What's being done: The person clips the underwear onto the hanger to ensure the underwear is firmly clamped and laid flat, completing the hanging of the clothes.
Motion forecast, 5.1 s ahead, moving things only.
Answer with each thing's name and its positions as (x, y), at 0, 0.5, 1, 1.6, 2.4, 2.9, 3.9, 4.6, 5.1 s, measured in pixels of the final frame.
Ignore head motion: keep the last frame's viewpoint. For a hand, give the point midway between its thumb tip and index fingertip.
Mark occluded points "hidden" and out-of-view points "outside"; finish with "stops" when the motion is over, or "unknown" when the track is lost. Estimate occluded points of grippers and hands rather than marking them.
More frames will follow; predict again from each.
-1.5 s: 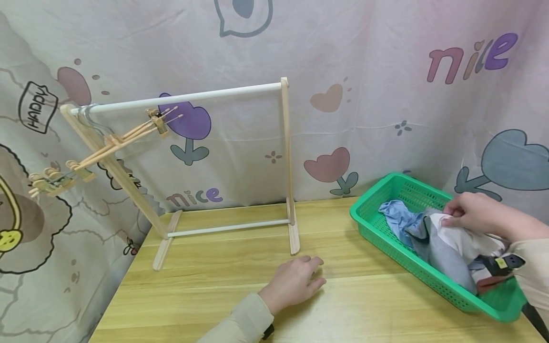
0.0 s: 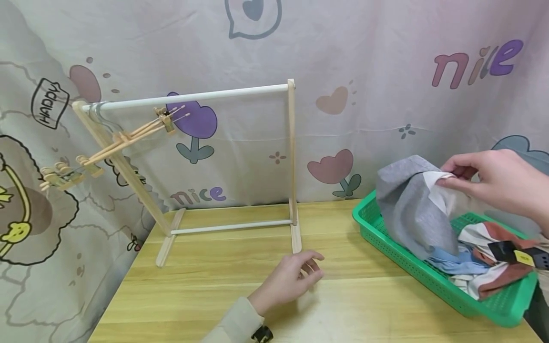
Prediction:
gray underwear with white waistband: (418, 206) (369, 227) (319, 249) (294, 284) (308, 292) (307, 292) (308, 284) (300, 291) (322, 295)
left hand: (320, 272) (320, 263) (291, 258) (252, 273) (261, 270) (262, 279) (277, 312) (291, 276) (295, 306)
right hand: (439, 186) (389, 192) (336, 222) (322, 305) (333, 281) (335, 282) (336, 240) (324, 287) (326, 265)

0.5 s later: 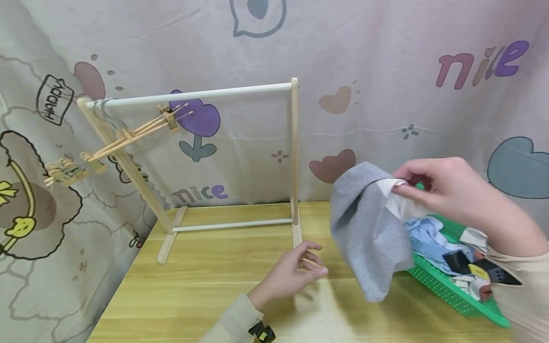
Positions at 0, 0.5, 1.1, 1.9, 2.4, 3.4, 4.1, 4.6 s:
gray underwear with white waistband: (371, 227) (320, 248) (295, 283) (309, 291) (308, 291) (309, 283) (301, 290) (323, 294)
left hand: (321, 263) (293, 257) (253, 271) (263, 269) (263, 277) (278, 310) (292, 274) (296, 305)
right hand: (392, 192) (338, 221) (323, 304) (334, 280) (336, 282) (337, 240) (325, 286) (327, 264)

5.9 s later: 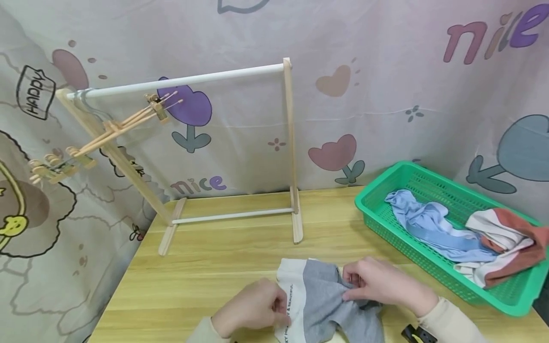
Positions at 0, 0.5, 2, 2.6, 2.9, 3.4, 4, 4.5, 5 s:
gray underwear with white waistband: (324, 302) (326, 301) (318, 255) (319, 259) (320, 278) (320, 281) (331, 275) (329, 275) (328, 288)
right hand: (344, 294) (355, 288) (326, 277) (339, 292) outside (325, 260) (350, 253) (345, 247) (312, 247)

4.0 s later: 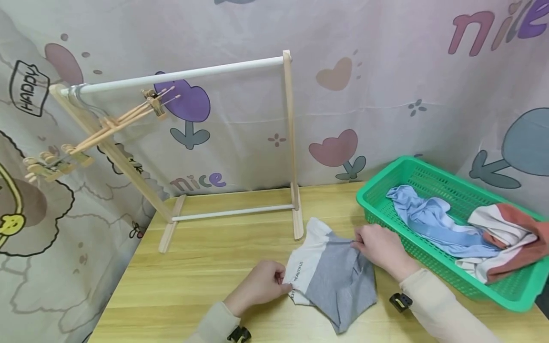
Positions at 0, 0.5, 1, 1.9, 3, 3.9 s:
gray underwear with white waistband: (332, 272) (331, 272) (329, 285) (324, 248) (334, 257) (309, 273)
left hand: (279, 293) (276, 285) (281, 282) (278, 277) (295, 322) (265, 299)
right hand: (352, 250) (346, 244) (313, 244) (345, 184) (316, 182) (349, 306)

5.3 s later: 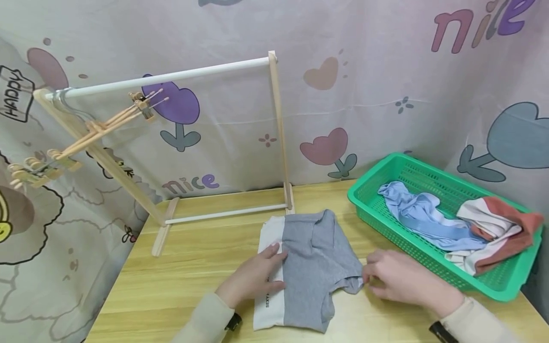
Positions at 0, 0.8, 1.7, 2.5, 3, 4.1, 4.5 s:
gray underwear with white waistband: (309, 269) (312, 268) (319, 281) (317, 278) (314, 276) stops
left hand: (282, 276) (309, 327) (274, 238) (263, 228) (263, 224) (265, 221) (269, 222)
right hand: (362, 291) (366, 300) (343, 260) (350, 251) (355, 249) (315, 216) (313, 221)

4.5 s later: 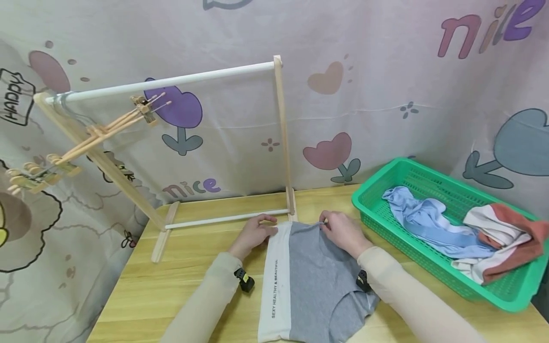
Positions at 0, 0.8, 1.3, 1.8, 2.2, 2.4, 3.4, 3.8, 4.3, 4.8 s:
left hand: (272, 227) (269, 226) (276, 243) (272, 250) (279, 259) (279, 259) (281, 263) (279, 263) (268, 281) (238, 233)
right hand: (317, 226) (313, 216) (286, 339) unknown

